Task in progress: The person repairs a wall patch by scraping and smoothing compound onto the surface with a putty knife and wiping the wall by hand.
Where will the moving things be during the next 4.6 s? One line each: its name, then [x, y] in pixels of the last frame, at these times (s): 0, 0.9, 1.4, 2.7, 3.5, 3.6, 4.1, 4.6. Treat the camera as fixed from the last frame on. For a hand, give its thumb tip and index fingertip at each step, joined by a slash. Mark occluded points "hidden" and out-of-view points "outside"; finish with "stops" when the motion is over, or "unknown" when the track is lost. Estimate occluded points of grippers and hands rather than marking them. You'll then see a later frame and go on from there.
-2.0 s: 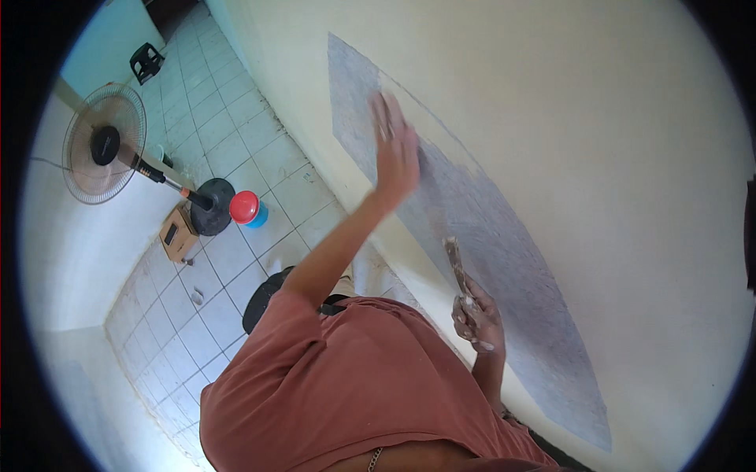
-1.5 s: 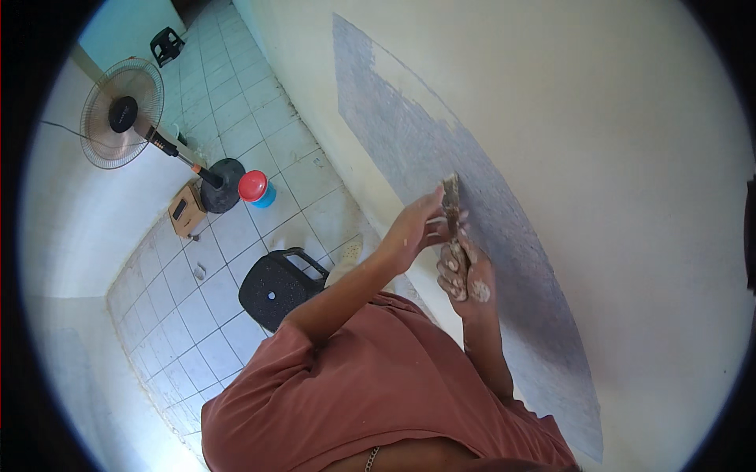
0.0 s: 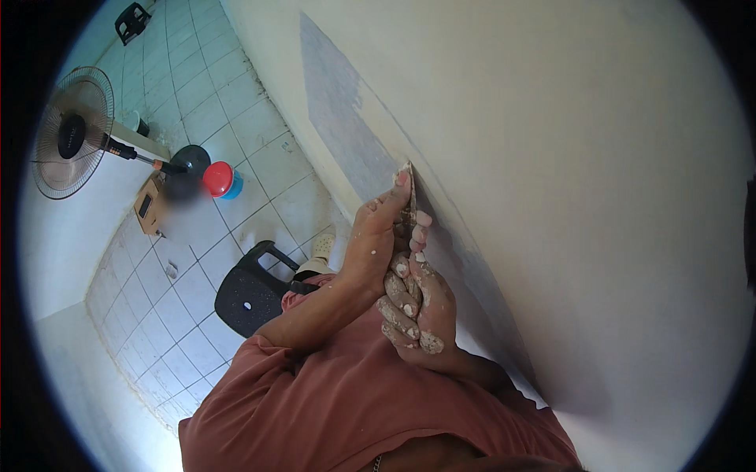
plaster-stained putty knife: [409, 222] [425, 271] [414, 246] [400, 222] [427, 271] [427, 271] [378, 189] [408, 251]
left hand: [403, 172]/[413, 207] [432, 223]/[434, 256] [415, 196]/[417, 230] [398, 170]/[403, 204] [432, 221]/[436, 260] [428, 221]/[433, 259] [385, 147]/[390, 182] [418, 203]/[421, 240]
right hand: [418, 253]/[403, 272] [431, 301]/[415, 316] [418, 275]/[398, 293] [408, 249]/[391, 268] [434, 301]/[417, 317] [433, 301]/[415, 317] [386, 219]/[367, 239] [416, 280]/[394, 294]

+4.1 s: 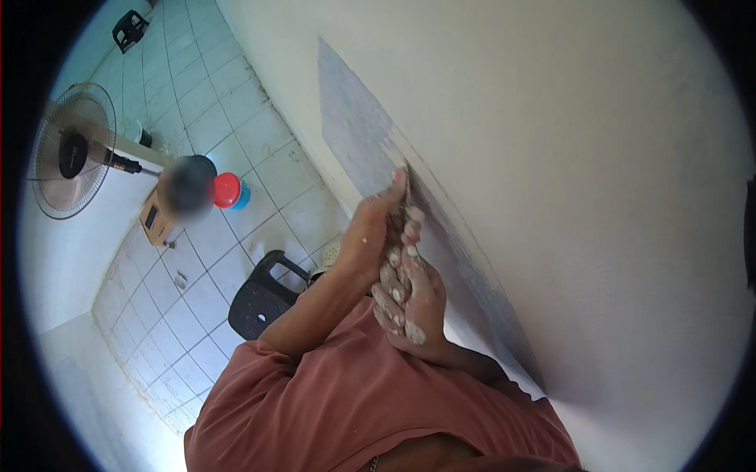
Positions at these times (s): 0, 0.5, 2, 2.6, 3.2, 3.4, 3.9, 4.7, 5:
plaster-stained putty knife: [403, 217] [431, 274] [428, 275] [410, 249] [405, 243] [425, 273] [406, 243] [401, 239] [390, 218]
left hand: [408, 175]/[414, 209] [441, 230]/[443, 263] [437, 221]/[441, 251] [411, 202]/[420, 236] [424, 204]/[422, 236] [437, 228]/[437, 260] [414, 196]/[423, 232] [414, 193]/[417, 229] [397, 167]/[404, 199]
right hand: [411, 246]/[393, 266] [438, 301]/[418, 314] [430, 299]/[416, 308] [422, 276]/[403, 291] [409, 274]/[389, 284] [432, 298]/[413, 310] [416, 272]/[396, 288] [399, 270]/[383, 278] [400, 239]/[383, 257]

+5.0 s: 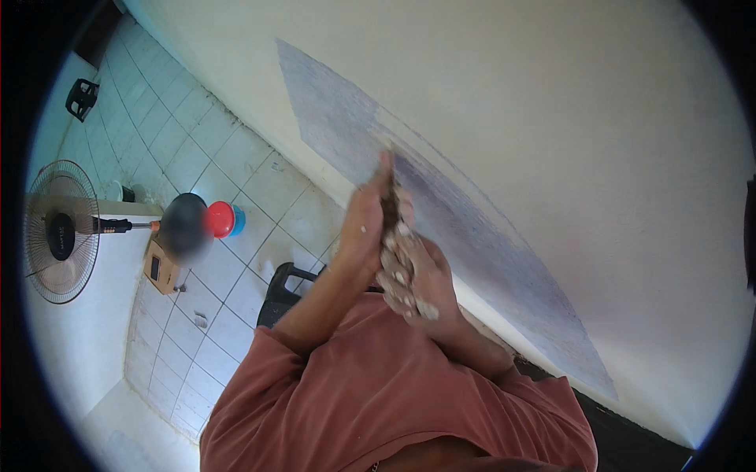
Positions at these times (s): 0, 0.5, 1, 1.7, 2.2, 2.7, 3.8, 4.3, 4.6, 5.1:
plaster-stained putty knife: [390, 208] [400, 205] [387, 194] [408, 223] [399, 207] [378, 192] [397, 209] [425, 234] stops
left hand: [383, 154]/[398, 184] [383, 151]/[404, 188] [375, 145]/[392, 181] [398, 164]/[408, 196] [394, 157]/[407, 191] [371, 138]/[388, 170] [393, 151]/[406, 184] [420, 180]/[431, 215] [415, 176]/[430, 221] [418, 179]/[431, 212]
right hand: [405, 227]/[394, 249] [416, 231]/[403, 250] [408, 219]/[395, 238] [413, 241]/[401, 260] [410, 234]/[398, 256] [389, 216]/[375, 239] [406, 229]/[392, 247] [434, 261]/[423, 278] [427, 249]/[416, 266] [435, 258]/[426, 276]

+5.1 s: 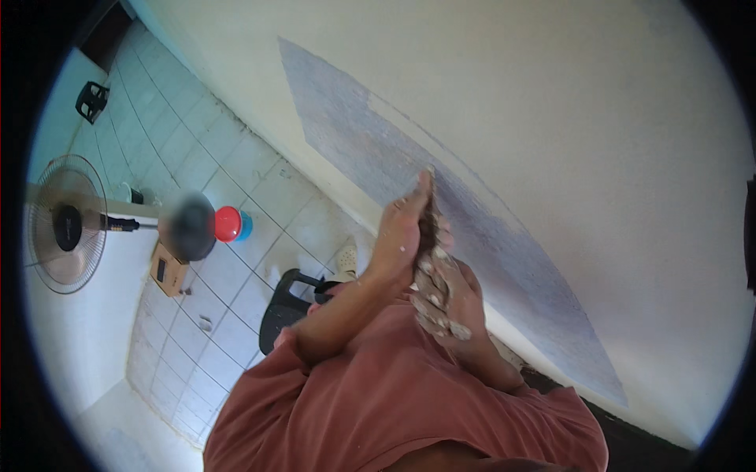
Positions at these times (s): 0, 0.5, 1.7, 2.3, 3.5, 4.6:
plaster-stained putty knife: [429, 229] [425, 233] [401, 220] [413, 229] [497, 293] [426, 212]
left hand: [423, 171]/[435, 205] [417, 178]/[429, 211] [400, 170]/[407, 202] [412, 179]/[422, 210] [503, 249]/[506, 274] [413, 157]/[432, 200]
right hand: [438, 251]/[429, 270] [439, 252]/[431, 274] [415, 235]/[403, 256] [423, 251]/[413, 268] [502, 315]/[489, 329] [440, 244]/[429, 267]

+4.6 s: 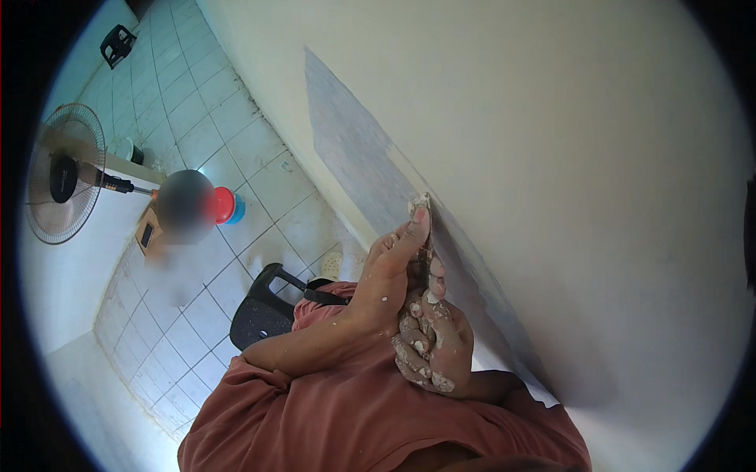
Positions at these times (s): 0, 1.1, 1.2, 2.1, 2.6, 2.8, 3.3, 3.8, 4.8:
plaster-stained putty knife: [422, 262] [463, 340] [460, 341] [455, 328] [447, 316] [446, 318] [446, 304] [441, 301] [423, 281]
left hand: [421, 207]/[429, 251] [478, 298]/[474, 327] [475, 298]/[473, 329] [466, 280]/[467, 314] [455, 264]/[455, 302] [456, 266]/[455, 306] [455, 250]/[459, 290] [447, 246]/[453, 287] [424, 225]/[434, 266]
right hand: [429, 293]/[414, 313] [465, 363]/[444, 377] [462, 362]/[443, 377] [457, 350]/[439, 364] [445, 341]/[432, 355] [442, 341]/[425, 357] [451, 330]/[432, 342] [444, 328]/[427, 343] [433, 310]/[413, 328]

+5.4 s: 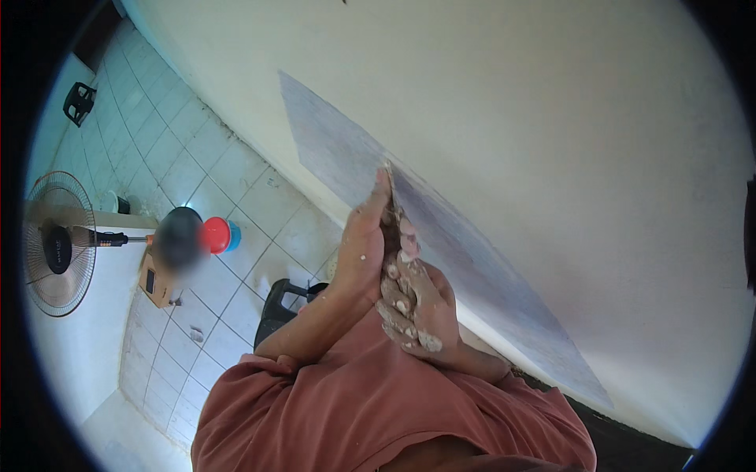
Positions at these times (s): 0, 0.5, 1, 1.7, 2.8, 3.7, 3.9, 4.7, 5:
plaster-stained putty knife: [392, 230] [412, 257] [477, 315] [475, 304] [433, 263] [410, 243] [381, 217] [425, 249] [437, 261]
left hand: [380, 174]/[398, 212] [406, 206]/[416, 239] [481, 272]/[482, 297] [472, 258]/[478, 285] [434, 214]/[442, 243] [397, 180]/[409, 216] [375, 160]/[387, 196] [416, 193]/[422, 231] [428, 208]/[437, 236]
right hand: [418, 257]/[398, 277] [425, 276]/[411, 294] [483, 338]/[469, 350] [484, 328]/[472, 342] [456, 294]/[439, 308] [426, 271]/[401, 278] [399, 249]/[381, 261] [442, 270]/[428, 293] [451, 287]/[441, 306]

